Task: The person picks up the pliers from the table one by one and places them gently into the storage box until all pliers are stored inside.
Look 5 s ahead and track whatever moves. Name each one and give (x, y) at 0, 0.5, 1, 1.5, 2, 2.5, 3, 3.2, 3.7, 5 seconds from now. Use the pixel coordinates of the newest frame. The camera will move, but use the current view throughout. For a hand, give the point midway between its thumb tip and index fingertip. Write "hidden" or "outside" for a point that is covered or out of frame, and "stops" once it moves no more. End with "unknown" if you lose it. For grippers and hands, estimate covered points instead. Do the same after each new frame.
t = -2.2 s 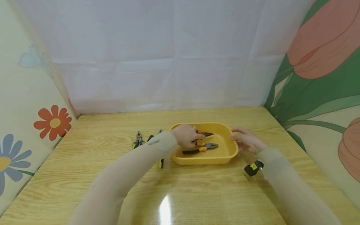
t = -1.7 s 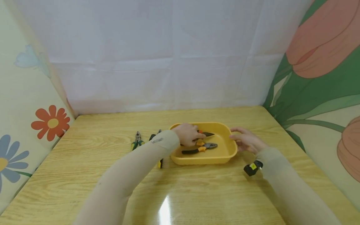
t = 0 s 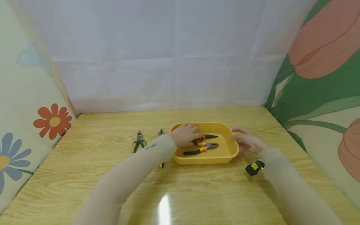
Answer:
left hand: (202, 142) (200, 137) (186, 133) (176, 133) (167, 135) (158, 139) (152, 145) (151, 146) (146, 150) (145, 146)

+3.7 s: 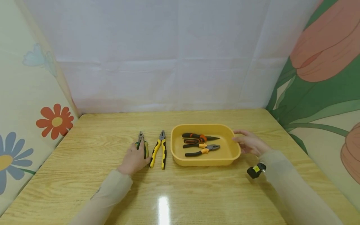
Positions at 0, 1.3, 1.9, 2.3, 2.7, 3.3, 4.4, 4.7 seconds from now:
green-handled pliers: (142, 145) (141, 142) (141, 140) (141, 139) (147, 141) hidden (173, 137) (178, 136)

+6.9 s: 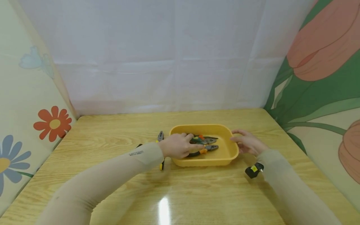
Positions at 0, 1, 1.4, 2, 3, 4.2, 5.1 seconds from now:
green-handled pliers: (199, 141) (203, 148) (203, 150) (199, 155) stops
yellow and black pliers: (161, 139) (161, 139) (161, 139) (161, 139) (161, 139) (161, 139) (158, 147)
left hand: (201, 149) (206, 157) (205, 158) (197, 150) (172, 143) (169, 156) (167, 155)

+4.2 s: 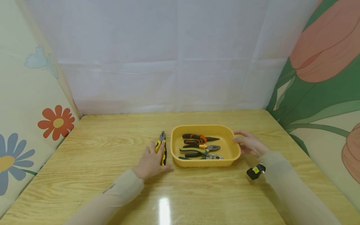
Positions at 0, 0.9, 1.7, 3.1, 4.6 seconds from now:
yellow and black pliers: (160, 148) (161, 147) (159, 146) (156, 141) (166, 138)
left hand: (171, 156) (169, 155) (166, 155) (163, 149) (170, 147)

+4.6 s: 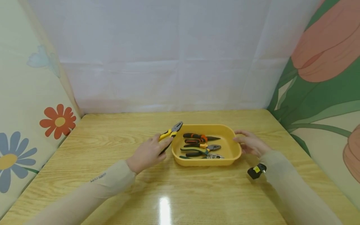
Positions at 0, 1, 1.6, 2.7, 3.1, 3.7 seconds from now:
yellow and black pliers: (167, 136) (179, 135) (184, 135) (193, 136) (196, 135) (201, 137)
left hand: (171, 146) (179, 147) (183, 146) (189, 144) (191, 142) (196, 144)

